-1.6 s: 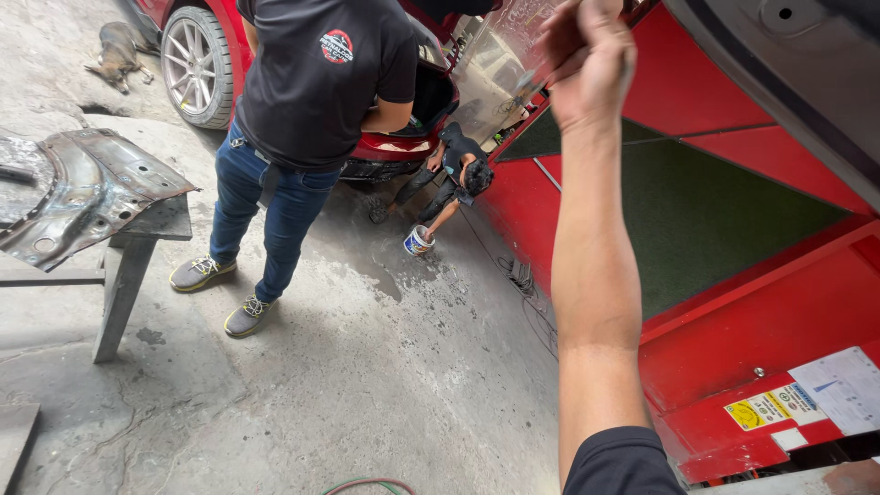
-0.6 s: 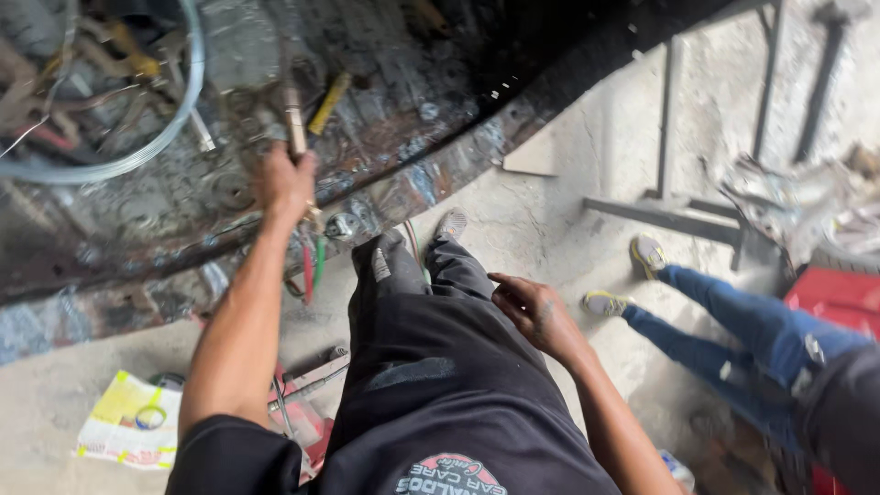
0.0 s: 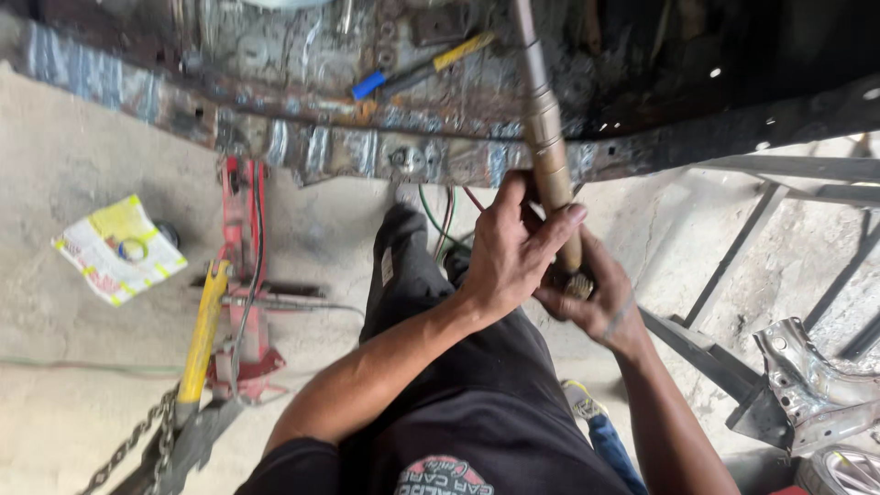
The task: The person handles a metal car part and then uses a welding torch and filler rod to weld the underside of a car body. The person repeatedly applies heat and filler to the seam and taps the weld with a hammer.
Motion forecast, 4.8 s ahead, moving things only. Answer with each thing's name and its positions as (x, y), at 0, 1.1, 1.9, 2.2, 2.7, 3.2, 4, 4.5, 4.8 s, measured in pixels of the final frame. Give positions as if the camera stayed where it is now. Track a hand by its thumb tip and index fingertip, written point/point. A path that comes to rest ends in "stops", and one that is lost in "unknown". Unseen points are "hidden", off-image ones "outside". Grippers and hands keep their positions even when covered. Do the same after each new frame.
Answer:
brass welding torch with hoses: (549, 158) hidden (466, 10) (452, 22) (462, 11) (468, 26) (496, 130) (482, 137) (482, 140)
blue lighter: (369, 85) (330, 54) (404, 83) (425, 102) (439, 118) (455, 139) (240, 62) (241, 63) (253, 66)
left hand: (573, 212)/(545, 195) (385, 108)/(387, 88) (488, 136)/(484, 142) (494, 136)/(490, 146) (505, 131)/(510, 124) (508, 138)/(513, 141) (236, 59)/(260, 43) (204, 60)/(277, 68) (244, 58)/(291, 78)
right hand: (539, 293)/(562, 220) (655, 277)/(688, 199) (513, 160)/(522, 73) (512, 156)/(510, 70) (525, 151)/(525, 64) (530, 158)/(529, 72) (609, 230)/(582, 154) (593, 236)/(565, 160) (588, 237)/(561, 165)

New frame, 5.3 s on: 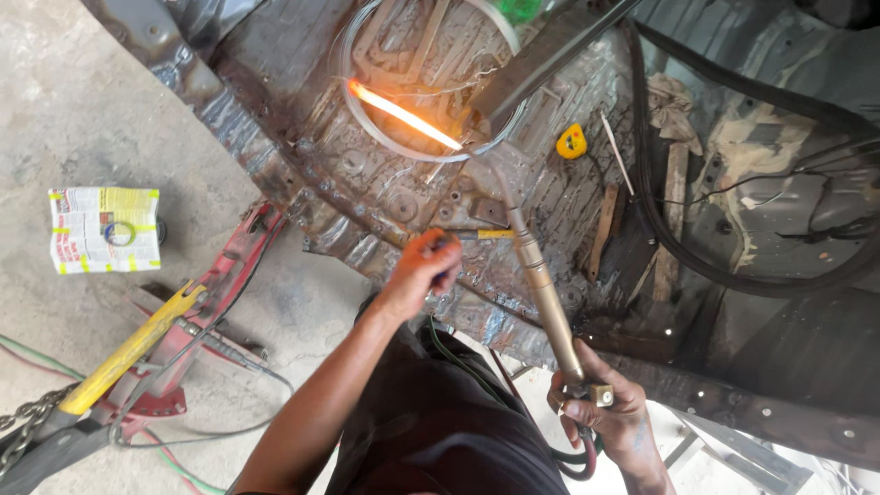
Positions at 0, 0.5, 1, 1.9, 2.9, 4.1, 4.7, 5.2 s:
brass welding torch with hoses: (539, 282) (587, 282) (567, 323) (556, 348) (594, 388) (575, 294) (516, 281) (448, 257)
blue lighter: (439, 245) (401, 274) (402, 188) (448, 187) stops
thin wire filler rod: (429, 91) (429, 91) (429, 91) (429, 91) (429, 91) (377, 211) (163, 203) (122, 270)
left hand: (452, 247)/(454, 252) (417, 270)/(411, 255) (407, 188)/(404, 174) (394, 122)/(376, 116) (458, 236)/(469, 223) (356, 222)/(360, 211) (163, 215)/(178, 213) (99, 289)/(116, 274)
right hand: (570, 408)/(582, 346) (588, 405)/(585, 367) (531, 419)/(519, 422) (496, 432)/(533, 410) outside/(571, 470) (585, 392)/(584, 355) (521, 374)/(528, 335) (449, 353)/(465, 309)

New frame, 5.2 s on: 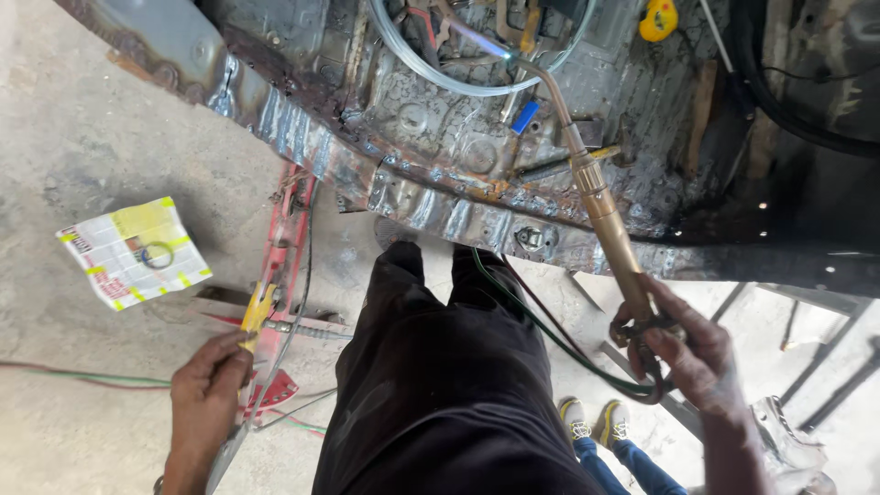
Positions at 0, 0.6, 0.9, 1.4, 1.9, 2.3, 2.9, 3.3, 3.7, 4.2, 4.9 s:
brass welding torch with hoses: (608, 227) (608, 164) (579, 170) (599, 175) (615, 194) (614, 195) (617, 192) (604, 192) (580, 196) (545, 176) (480, 150)
thin wire filler rod: (254, 330) (361, 230) (342, 273) (364, 228) (395, 197) (389, 186) (367, 157) (377, 177) (399, 211) (368, 216) (352, 240)
left hand: (243, 354)/(246, 333) (348, 249)/(350, 242) (354, 295)/(354, 285) (379, 234)/(373, 227) (413, 198)/(405, 179) (416, 182)/(400, 169) (390, 151)/(402, 163) (374, 171)/(374, 154) (386, 239)/(383, 223) (378, 240)/(381, 241) (354, 278)/(355, 274)
right hand: (653, 334)/(644, 280) (701, 271)/(673, 212) (668, 248)/(639, 202) (681, 264)/(654, 217) (682, 288)/(660, 237) (680, 293)/(660, 240) (686, 289)/(663, 242) (675, 280)/(653, 235) (650, 280)/(630, 232) (601, 262)/(591, 203) (534, 213)/(520, 167)

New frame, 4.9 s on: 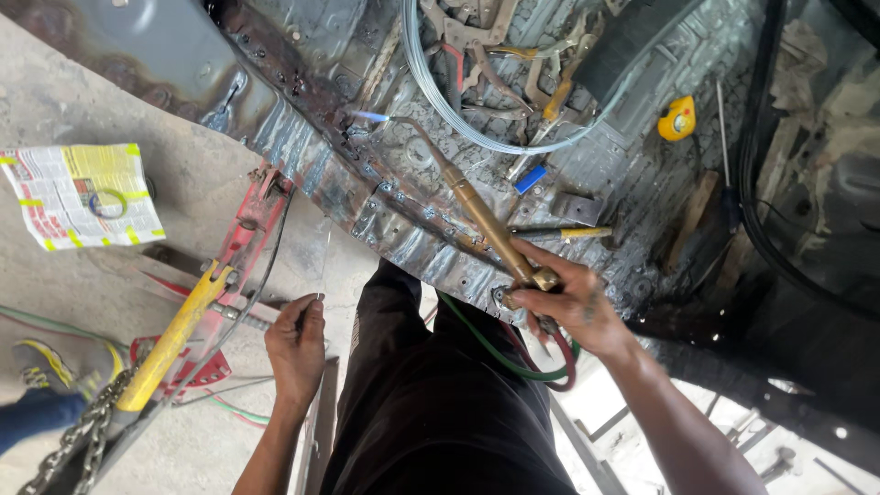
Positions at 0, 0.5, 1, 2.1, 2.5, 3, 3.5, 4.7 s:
brass welding torch with hoses: (481, 217) (449, 201) stops
thin wire filler rod: (326, 254) (324, 239) (321, 223) stops
left hand: (318, 305)/(320, 300) (327, 286)/(331, 283) (320, 278)/(325, 275) stops
right hand: (518, 297)/(516, 243) (488, 261)/(477, 220) (490, 261)/(477, 218) (489, 263)/(480, 221) (496, 251)/(483, 221) stops

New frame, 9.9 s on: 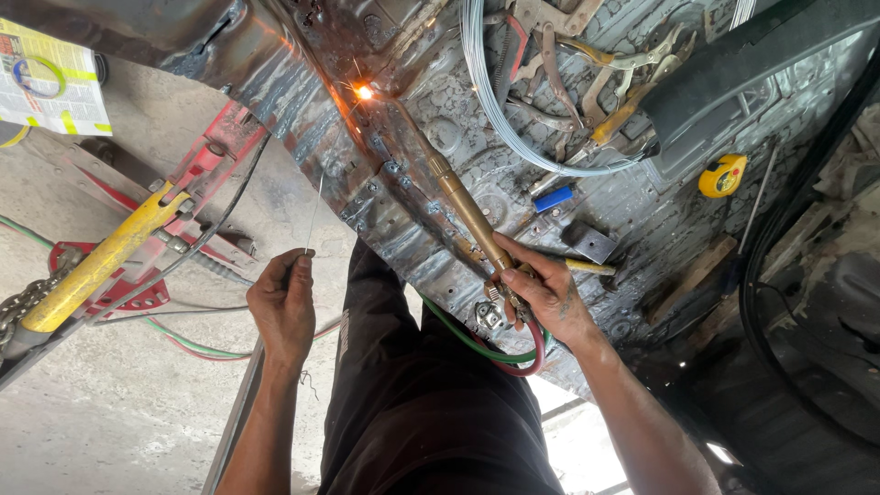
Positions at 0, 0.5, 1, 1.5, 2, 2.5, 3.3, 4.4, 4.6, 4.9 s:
brass welding torch with hoses: (467, 210) (467, 209) (466, 210) (466, 212) (476, 214) (518, 235) (562, 340) (536, 394) (541, 383) (550, 377)
thin wire filler rod: (318, 194) (317, 193) (317, 193) (318, 193) (319, 206) (308, 266) (103, 242) (206, 279) (223, 298) (236, 292)
left hand: (304, 260)/(311, 255) (303, 258)/(309, 254) (305, 256)/(311, 251) (305, 256)/(310, 252) (304, 272)/(309, 267) (295, 315)/(303, 308) (113, 305)/(127, 292) (184, 324)/(199, 310) (185, 327)/(198, 312) (194, 323)/(209, 311)
right hand: (505, 275)/(495, 237) (504, 273)/(494, 235) (503, 274)/(493, 236) (503, 274)/(493, 236) (511, 287)/(507, 240) (532, 332)/(543, 275) (513, 421)/(560, 385) (482, 479)/(535, 441) (489, 461)/(540, 425) (491, 454)/(545, 420)

